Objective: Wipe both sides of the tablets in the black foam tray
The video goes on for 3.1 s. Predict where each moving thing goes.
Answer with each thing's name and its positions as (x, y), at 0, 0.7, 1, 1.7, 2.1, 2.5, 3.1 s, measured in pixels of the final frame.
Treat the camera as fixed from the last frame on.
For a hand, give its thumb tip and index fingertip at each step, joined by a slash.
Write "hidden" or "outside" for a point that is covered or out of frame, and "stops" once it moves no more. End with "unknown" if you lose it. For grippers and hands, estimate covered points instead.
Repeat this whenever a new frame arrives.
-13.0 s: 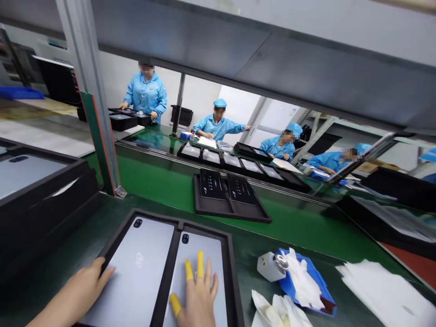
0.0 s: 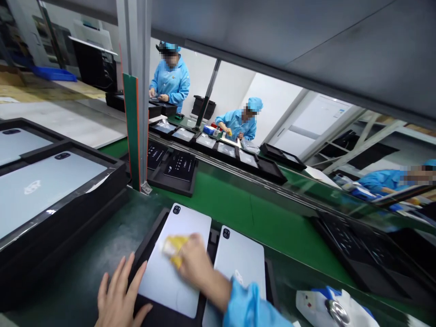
small white wiping cloth: hidden (198, 207) (158, 299) (226, 259) (252, 254) (246, 290) (259, 255)
left hand: (142, 294)/(142, 265) (150, 298)/(146, 264) (149, 294)/(146, 264) (150, 294)/(145, 263) (198, 323)/(211, 291) (198, 319)/(206, 285) (203, 321)/(201, 282)

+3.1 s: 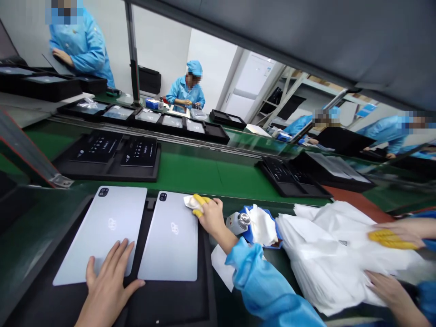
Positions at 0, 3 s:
silver-blue tablet with black screen: (107, 233) (93, 206)
silver-blue tablet with black screen: (172, 236) (204, 231)
left hand: (140, 271)/(133, 243) (90, 215)/(95, 202)
right hand: (193, 217)/(192, 203) (217, 223)/(216, 211)

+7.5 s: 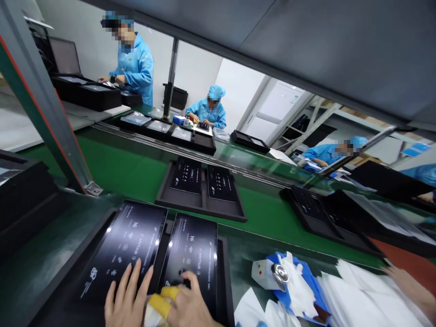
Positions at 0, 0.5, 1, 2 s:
small white wiping cloth: (153, 315) (169, 210) (219, 217) (152, 292)
right hand: (164, 293)/(155, 283) (176, 217)/(178, 209) (222, 227)/(226, 213) (162, 310)/(156, 285)

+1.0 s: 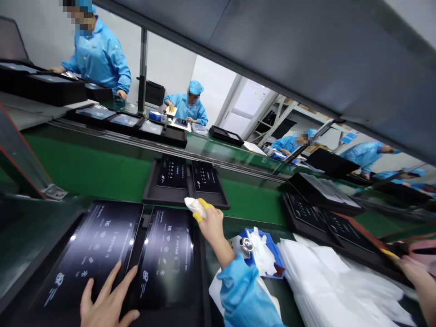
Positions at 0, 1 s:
small white wiping cloth: (194, 206) (128, 284)
right hand: (198, 215)/(201, 202) (139, 298)/(132, 277)

